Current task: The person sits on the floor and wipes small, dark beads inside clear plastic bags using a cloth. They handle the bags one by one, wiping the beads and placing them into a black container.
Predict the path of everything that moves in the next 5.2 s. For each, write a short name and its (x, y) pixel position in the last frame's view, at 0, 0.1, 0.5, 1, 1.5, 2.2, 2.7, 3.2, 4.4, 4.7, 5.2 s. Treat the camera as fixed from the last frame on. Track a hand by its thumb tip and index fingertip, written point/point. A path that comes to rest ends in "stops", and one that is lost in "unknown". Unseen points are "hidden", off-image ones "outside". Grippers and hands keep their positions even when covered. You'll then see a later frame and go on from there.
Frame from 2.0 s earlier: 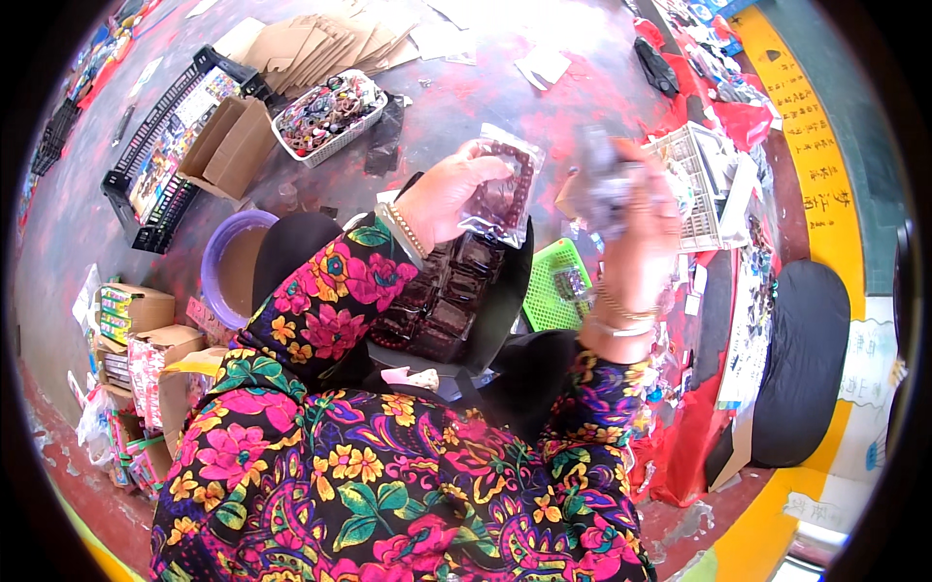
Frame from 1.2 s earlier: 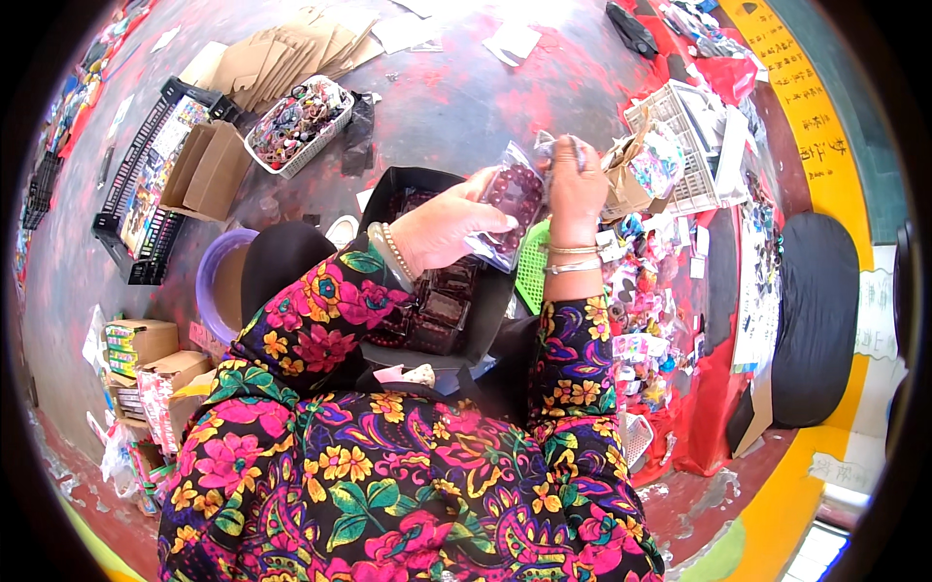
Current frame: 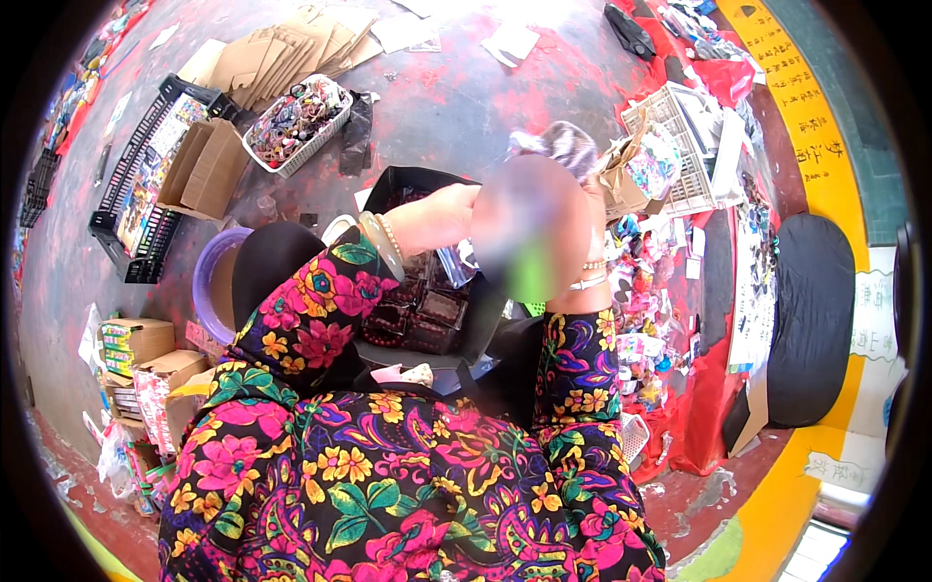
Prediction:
purple cloth: (561, 150) (600, 151) (483, 159) (532, 142) (601, 156) (581, 153) (477, 162) (552, 216) (433, 335) (434, 338) (539, 201)
clear bag of dark beads: (466, 255) (502, 203) (497, 179) (489, 144) (481, 139) (524, 195) (478, 137) (494, 155) (428, 315) (429, 317) (440, 308)
clear bag of dark beads: hidden hidden hidden hidden (485, 139) (519, 198) (510, 175) (500, 151) (422, 132) (428, 135) (454, 149)
left hand: (515, 215)/(516, 216) (503, 200)/(505, 209) (458, 127)/(498, 144) (463, 149)/(493, 149) (467, 144)/(479, 127) (496, 192)/(513, 165) (462, 149)/(474, 135) (473, 146)/(490, 128) (408, 89)/(424, 90) (418, 95)/(435, 95) (449, 137)/(464, 124)
right hand: (548, 162)/(551, 143) (592, 153)/(598, 136) (498, 212)/(478, 176) (539, 197)/(532, 165) (630, 179)/(599, 147) (581, 156)/(579, 147) (479, 195)/(478, 148) (595, 169)/(587, 151) (422, 301)/(420, 308) (424, 306)/(423, 317) (585, 174)/(573, 167)

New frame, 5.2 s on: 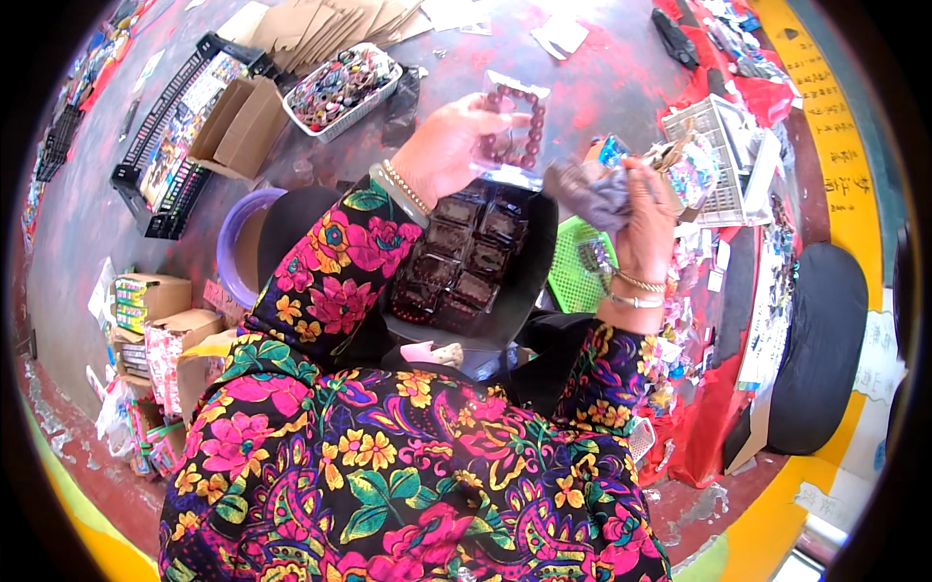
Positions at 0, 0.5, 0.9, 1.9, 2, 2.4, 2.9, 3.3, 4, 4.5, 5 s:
purple cloth: (588, 194) (536, 190) (572, 184) (543, 167) (552, 167) (517, 168) (578, 150) (508, 157) (566, 206) (543, 202) (430, 133)
clear bag of dark beads: (510, 128) (538, 187) (566, 207) (544, 196) (551, 207) (547, 138) (565, 206) (535, 131) (559, 158) (629, 145) (487, 262)
left hand: (507, 115)/(521, 104) (522, 126)/(565, 153) (564, 175)/(582, 163) (541, 171)/(557, 149) (541, 157)/(568, 159) (507, 104)/(550, 119) (544, 149)/(580, 167) (498, 109)/(539, 117) (524, 105)/(564, 124) (560, 177)/(558, 193) (417, 16)/(433, 23)
right hand: (637, 172)/(626, 164) (554, 161)/(565, 131) (599, 149)/(579, 141) (561, 163)/(572, 124) (570, 157)/(587, 121) (520, 173)/(538, 128) (584, 148)/(596, 120) (509, 184)/(526, 133) (583, 154)/(560, 155) (638, 151)/(625, 145) (498, 265)/(491, 267)

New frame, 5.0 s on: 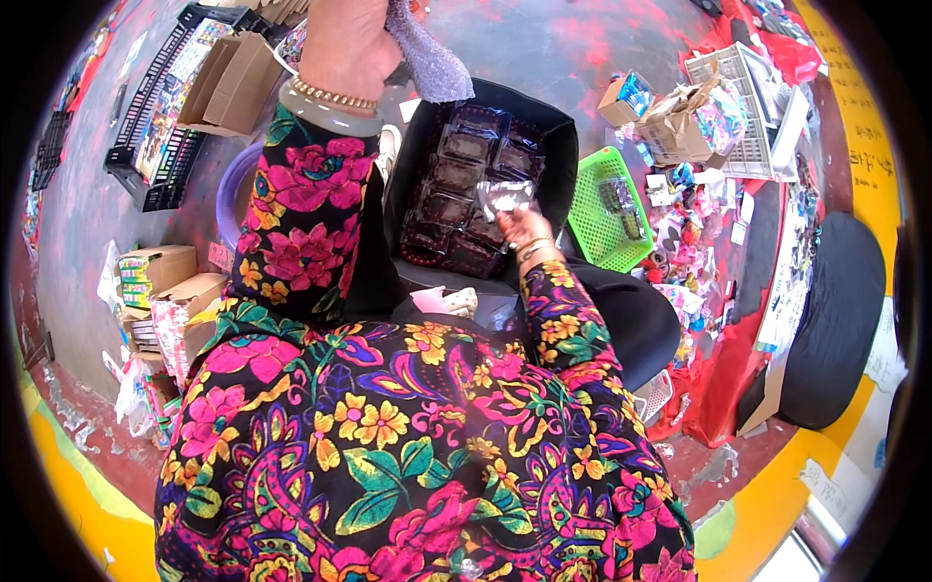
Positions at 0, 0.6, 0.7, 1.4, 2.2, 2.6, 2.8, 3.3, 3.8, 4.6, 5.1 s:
purple cloth: (430, 58) (444, 58) (454, 55) (503, 35) (579, 101) (587, 130) (606, 139) (573, 142) (508, 79) (577, 84) (655, 109)
clear bag of dark beads: (504, 201) (493, 232) (493, 232) (484, 231) stops
clear bag of dark beads: hidden hidden hidden hidden (601, 195) (594, 198) (616, 197) (641, 87) outside (565, 22) (607, 99)
clear bag of dark beads: hidden hidden hidden hidden hidden hidden (616, 197) (643, 87) outside hidden hidden
clear bag of dark beads: hidden hidden hidden hidden (601, 195) (594, 198) (616, 197) (641, 87) outside (565, 22) (607, 99)
left hand: outside outside outside outside (569, 32)/(570, 59) (581, 87)/(569, 98) (594, 107)/(613, 91) (598, 49)/(626, 80) outside (561, 42)/(581, 28) (607, 138)/(619, 94)
right hand: (516, 204)/(508, 206) (502, 212)/(494, 212) (503, 212)/(495, 213) (626, 107)/(626, 109) (596, 206)/(616, 194) (590, 207)/(603, 200) (614, 201)/(625, 198) (673, 100)/(651, 73) (544, 122)/(543, 73) (575, 80)/(601, 28) (675, 93)/(661, 67)

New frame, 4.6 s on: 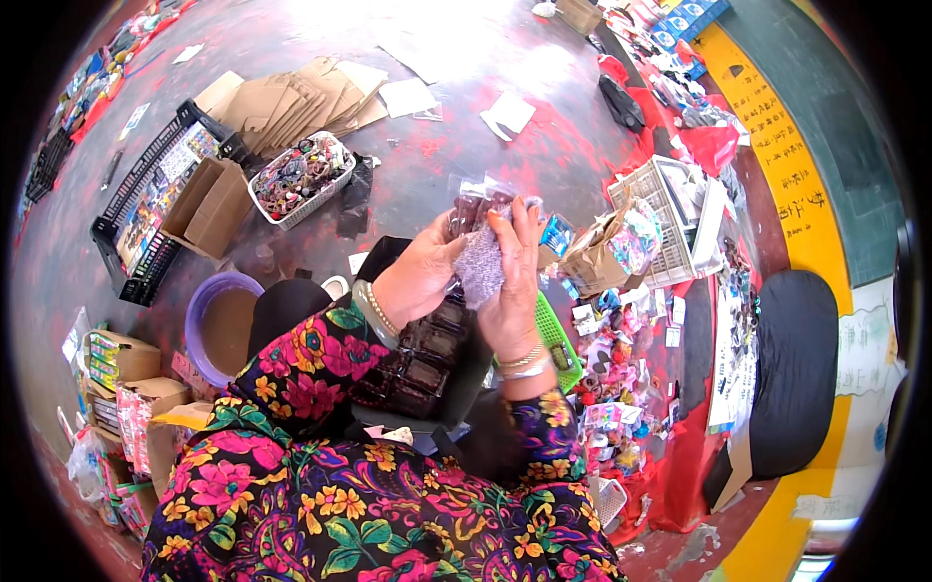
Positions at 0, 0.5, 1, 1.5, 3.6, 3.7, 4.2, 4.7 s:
purple cloth: (484, 262) (552, 263) (493, 268) (550, 286) (552, 287) (532, 263) (540, 246) (533, 266)
clear bag of dark beads: (478, 208) (514, 264) (489, 226) (510, 264) (458, 228) (478, 251) (492, 273) (474, 238)
clear bag of dark beads: (478, 208) (512, 264) (486, 226) (507, 263) (460, 224) (479, 248) (493, 270) (470, 232)
left hand: (473, 229)/(490, 210) (510, 297)/(522, 258) (487, 248)/(504, 228) (493, 257)/(508, 243) (437, 200)/(452, 194) (460, 218)/(475, 211) (496, 262)/(506, 241) (454, 209)/(470, 201)
right hand: (481, 259)/(502, 212) (566, 248)/(559, 225) (484, 258)/(524, 215) (554, 252)/(548, 236) (580, 269)/(599, 228) (531, 270)/(558, 224) (532, 257)/(558, 230) (535, 262)/(546, 227)

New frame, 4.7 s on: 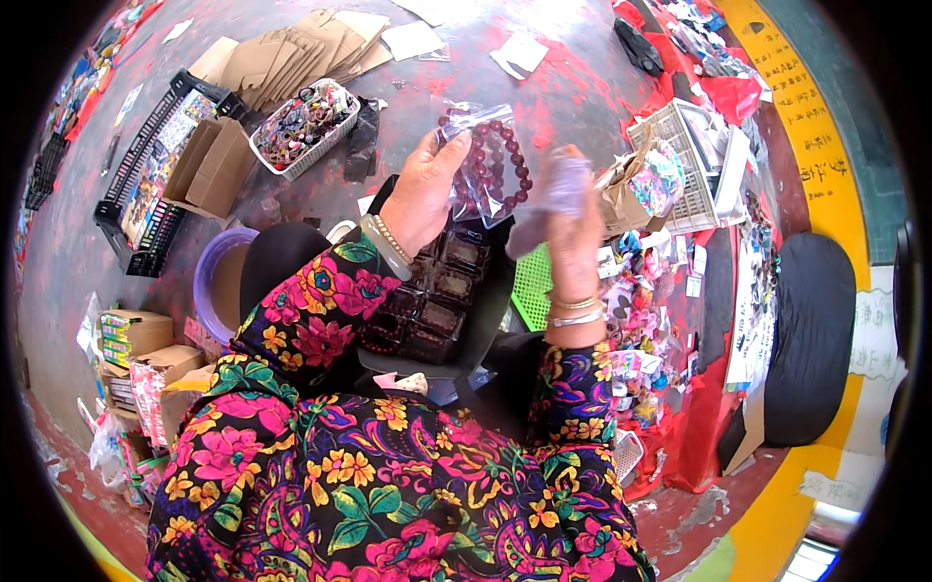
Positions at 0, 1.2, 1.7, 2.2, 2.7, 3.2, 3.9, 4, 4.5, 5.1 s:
purple cloth: (555, 199) (545, 235) (523, 251) (514, 279) (451, 342) (444, 334) (475, 190) (483, 191) (571, 164) (531, 194)
clear bag of dark beads: (488, 163) (465, 154) (502, 174) (498, 238) (445, 317) stops
clear bag of dark beads: hidden (466, 153) (480, 173) (439, 129) (438, 134) (457, 147) (483, 143) (493, 145) (517, 211) (501, 162)
clear bag of dark beads: (485, 163) (466, 153) (480, 173) (439, 129) (438, 134) (457, 147) (483, 143) (493, 145) (517, 211) (501, 162)
left hand: (466, 138)/(483, 129) (437, 125)/(457, 119) (479, 166)/(497, 157) (432, 85)/(455, 82) (425, 100)/(446, 99) (443, 136)/(457, 113) (475, 158)/(498, 148) (482, 164)/(509, 150) (521, 216)/(538, 184) (504, 187)/(510, 150)
right hand: (557, 195)/(568, 157) (561, 206)/(546, 176) (549, 202)/(538, 185) (531, 249)/(523, 240) (456, 322)/(450, 319) (446, 316)/(440, 320) (488, 203)/(504, 144) (500, 198)/(522, 139) (580, 164)/(581, 162) (545, 178)/(534, 166)

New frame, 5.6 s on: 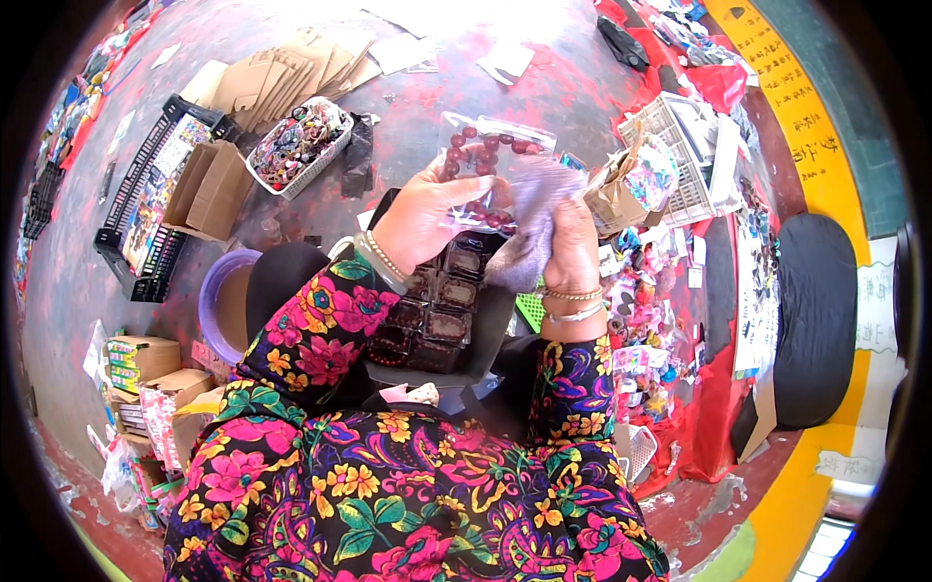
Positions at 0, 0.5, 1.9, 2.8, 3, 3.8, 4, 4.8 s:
purple cloth: (533, 218) (502, 219) (569, 190) (527, 248) (520, 230) (505, 270) (471, 318) (431, 358)
clear bag of dark beads: (491, 172) (479, 164) (474, 174) (461, 163) (455, 162) (510, 194) (425, 295) (408, 338)
clear bag of dark beads: (491, 172) (479, 164) (476, 173) (465, 162) (459, 156) (438, 160) (431, 157) (450, 159)
left hand: (483, 177)/(495, 154) (470, 164)/(505, 161) (470, 179)/(484, 152) (457, 155)/(467, 132) (451, 173)/(457, 141) (422, 110)/(439, 111) (414, 107)/(431, 108) (441, 121)/(459, 120)
right hand: (564, 184)/(549, 167) (533, 184)/(531, 165) (601, 183)/(579, 153) (562, 200)/(547, 180) (548, 209)/(538, 186) (532, 215)/(536, 209) (458, 296)/(457, 287) (425, 334)/(424, 329)

